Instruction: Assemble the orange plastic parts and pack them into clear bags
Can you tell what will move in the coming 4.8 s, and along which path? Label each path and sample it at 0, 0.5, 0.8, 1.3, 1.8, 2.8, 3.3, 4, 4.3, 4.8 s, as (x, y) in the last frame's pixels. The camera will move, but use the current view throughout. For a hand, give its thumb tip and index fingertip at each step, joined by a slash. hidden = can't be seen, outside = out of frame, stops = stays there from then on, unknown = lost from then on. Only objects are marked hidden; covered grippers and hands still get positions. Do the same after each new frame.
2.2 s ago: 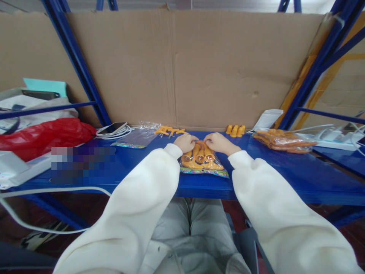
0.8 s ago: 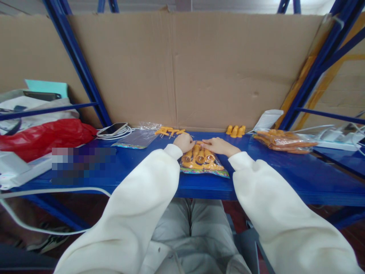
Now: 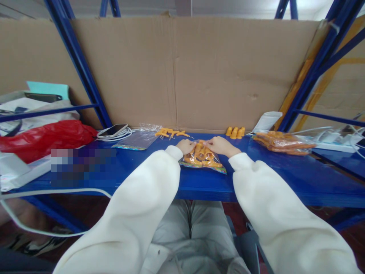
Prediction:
left hand: (195, 143)/(193, 149) (195, 142)/(193, 148) (193, 139)/(191, 147) (193, 139)/(191, 146) (194, 139)/(190, 146) (199, 144)/(200, 141) (198, 144)/(200, 142) (204, 151)/(204, 146) stops
right hand: (203, 142)/(206, 147) (203, 144)/(207, 149) (201, 141)/(203, 145) (202, 142)/(203, 139) (204, 142)/(201, 141) (204, 142)/(200, 137) (204, 142)/(207, 146) (207, 141)/(213, 147) (205, 146)/(214, 149) (204, 142)/(208, 151)

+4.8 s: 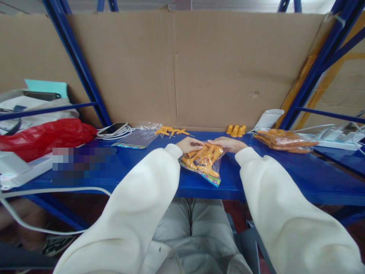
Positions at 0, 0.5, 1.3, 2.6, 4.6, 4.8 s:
clear bag of orange parts: (203, 162) (203, 162) hidden (288, 133) stops
left hand: (204, 149)/(205, 146) (205, 147)/(205, 145) (185, 128)/(188, 131) (188, 142)/(190, 138) (177, 141)/(183, 137) (174, 141)/(180, 140)

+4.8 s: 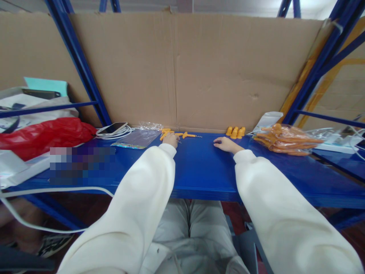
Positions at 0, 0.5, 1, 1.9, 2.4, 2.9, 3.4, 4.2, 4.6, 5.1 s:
orange plunger with spring: (169, 135) (178, 135) (191, 141) (194, 142) (200, 141) (197, 139) (192, 136) stops
orange plastic barrel: (234, 135) (234, 135) (234, 135) (234, 135) (234, 135) (234, 135) (233, 134) (229, 131) (215, 134) (214, 134)
left hand: (174, 142)/(180, 141) (182, 132)/(186, 130) (197, 141)/(199, 143) (193, 145)/(192, 142) (201, 137)/(200, 144) (196, 142)/(195, 139) (190, 140)/(189, 136) stops
right hand: (215, 144)/(211, 142) (213, 140)/(208, 139) (199, 139)/(201, 144) (202, 133)/(208, 137) (212, 128)/(217, 131) (214, 127)/(216, 133) (228, 138)/(231, 130) (224, 136)/(225, 132) (217, 137)/(212, 131) (216, 138)/(210, 133)

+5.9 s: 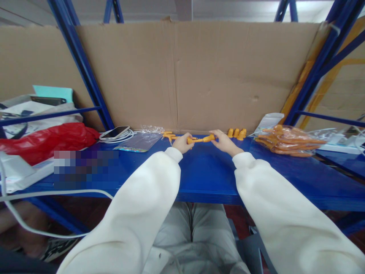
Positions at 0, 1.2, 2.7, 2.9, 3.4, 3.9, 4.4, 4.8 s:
right hand: (212, 140)/(205, 133) (206, 141)/(205, 132) (205, 135)/(211, 140) (206, 133)/(212, 141) (206, 132)/(211, 139) (211, 131)/(213, 137) unknown

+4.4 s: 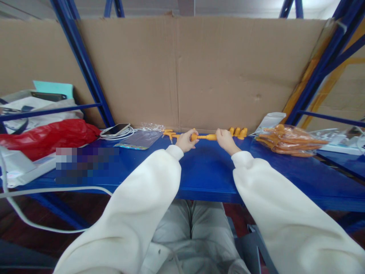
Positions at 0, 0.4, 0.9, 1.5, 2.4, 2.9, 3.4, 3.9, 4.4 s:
orange plunger with spring: (198, 137) (197, 138) (199, 137) (200, 136) (200, 137) (200, 136) (195, 137) (197, 136) (216, 136)
orange plastic barrel: (210, 137) (210, 137) (211, 137) (213, 139) (213, 136) (213, 136) (207, 139) (208, 138) (222, 140)
left hand: (198, 141)/(198, 136) (196, 143)/(198, 139) (197, 142)/(198, 138) (196, 139)/(200, 135) (199, 142)/(200, 136) (198, 140)/(200, 135) (192, 139)/(196, 132) (189, 140)/(189, 128) (189, 147)/(190, 142)

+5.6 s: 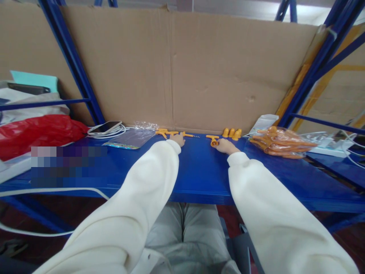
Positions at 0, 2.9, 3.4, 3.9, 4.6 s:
orange plastic barrel: (236, 137) (233, 138) (230, 139) (226, 140) (218, 137)
left hand: (184, 140)/(182, 135) (186, 146)/(184, 145) (186, 147)/(184, 146) (187, 147)/(184, 146) (187, 142)/(185, 143)
right hand: (214, 145)/(213, 145) (227, 140)/(230, 138) unknown

